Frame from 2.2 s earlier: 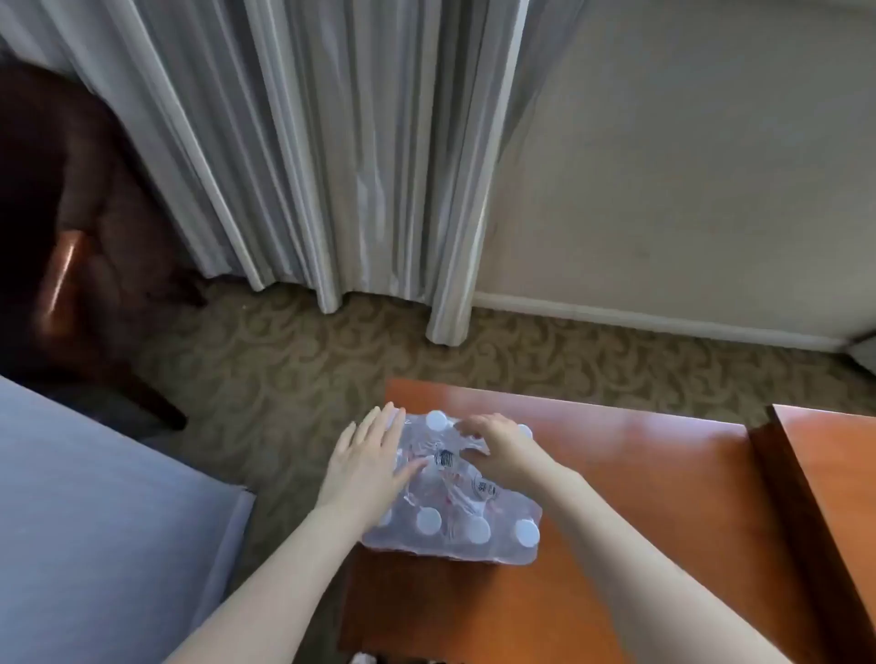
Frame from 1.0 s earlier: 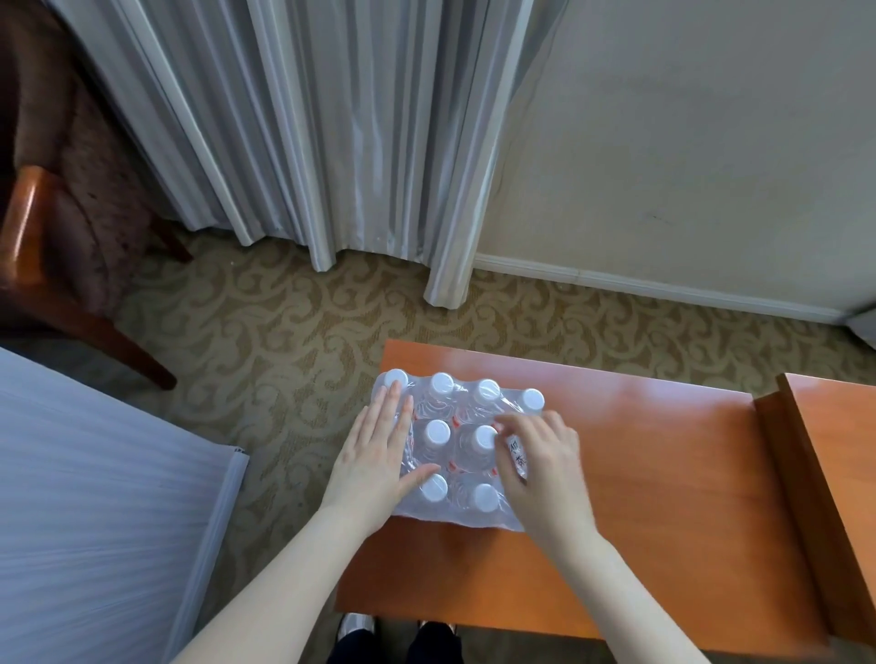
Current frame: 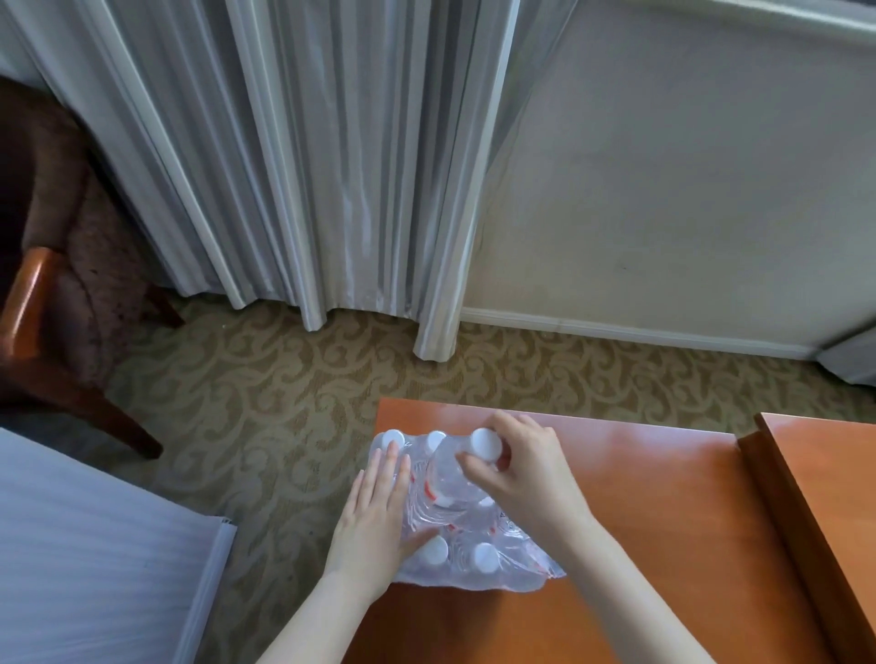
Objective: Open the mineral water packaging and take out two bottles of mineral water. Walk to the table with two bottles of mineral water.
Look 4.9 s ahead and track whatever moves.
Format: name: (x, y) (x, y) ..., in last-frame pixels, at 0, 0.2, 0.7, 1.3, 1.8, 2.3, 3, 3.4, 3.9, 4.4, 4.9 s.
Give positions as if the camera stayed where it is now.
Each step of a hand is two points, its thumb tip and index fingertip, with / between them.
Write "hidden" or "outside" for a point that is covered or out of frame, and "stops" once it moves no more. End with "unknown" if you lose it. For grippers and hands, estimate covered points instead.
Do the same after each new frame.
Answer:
clear water bottle with white cap: (458, 479) (486, 482) (477, 496) (431, 449) (424, 450) (419, 426) (811, 515) hidden hidden hidden hidden
clear water bottle with white cap: hidden hidden hidden (473, 500) (472, 506) (533, 465) outside hidden hidden hidden hidden
left hand: (439, 516)/(399, 466) (440, 522)/(410, 451) (533, 477)/(528, 448) (475, 404)/(464, 402) (467, 406)/(457, 403) (463, 365)/(450, 372) outside unknown
right hand: (462, 453)/(486, 453) (498, 432)/(527, 442) (476, 425)/(519, 432) (479, 499)/(490, 487) (466, 507)/(484, 495) (545, 414)/(552, 406) outside unknown

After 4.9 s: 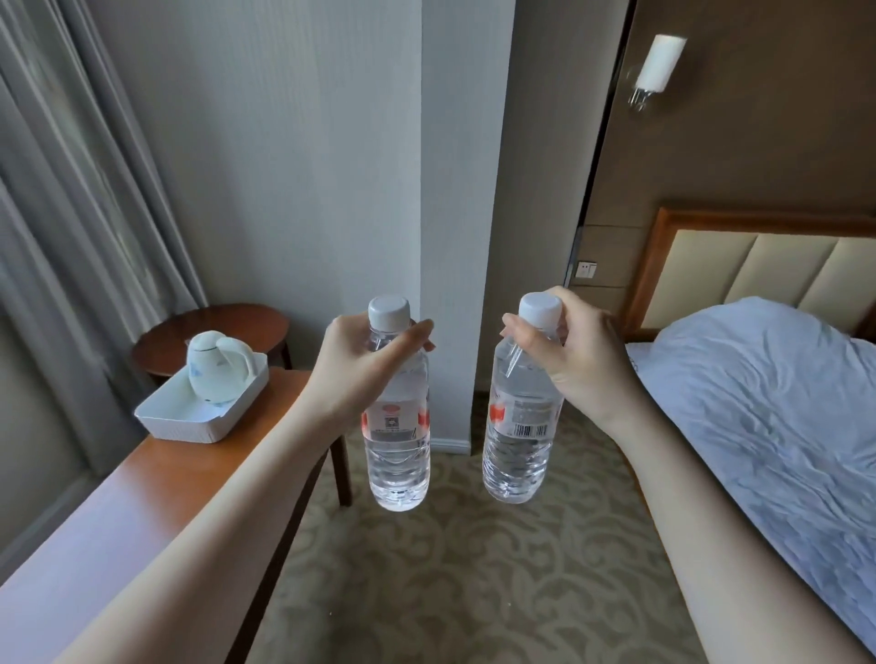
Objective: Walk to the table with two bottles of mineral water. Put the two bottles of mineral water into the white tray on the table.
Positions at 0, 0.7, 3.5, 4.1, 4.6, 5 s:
clear water bottle with white cap: (396, 413) (321, 297) hidden (161, 360) (153, 374) (151, 376)
clear water bottle with white cap: (523, 405) (368, 277) hidden (174, 346) (166, 360) (164, 362)
left hand: (426, 320)/(426, 346) (325, 261)/(321, 273) unknown
right hand: (504, 317)/(526, 326) (346, 248)/(357, 251) unknown

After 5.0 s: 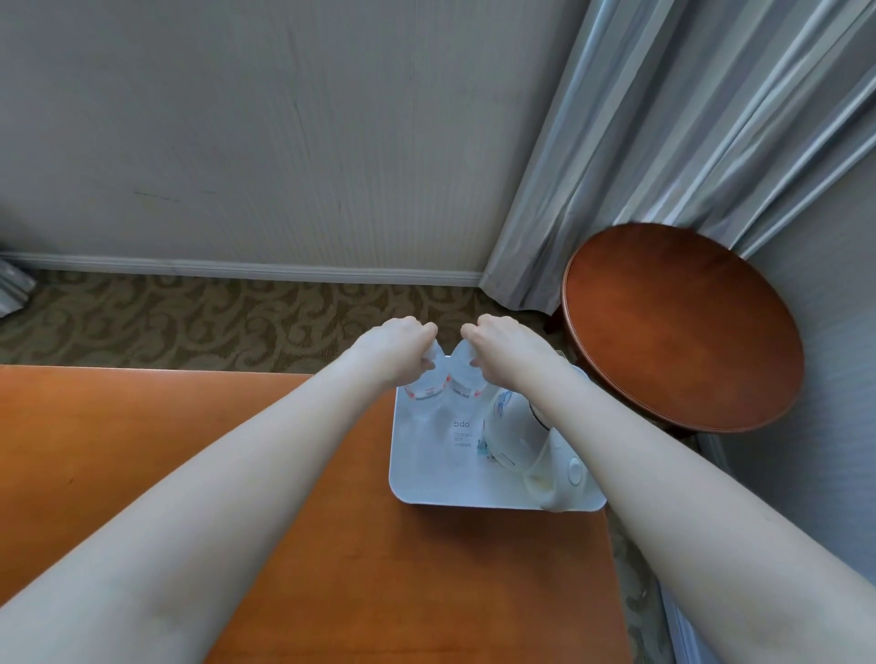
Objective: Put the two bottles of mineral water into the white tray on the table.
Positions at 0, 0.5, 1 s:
left hand: (430, 356)/(418, 341) (444, 338)/(426, 355) (456, 350)/(418, 346)

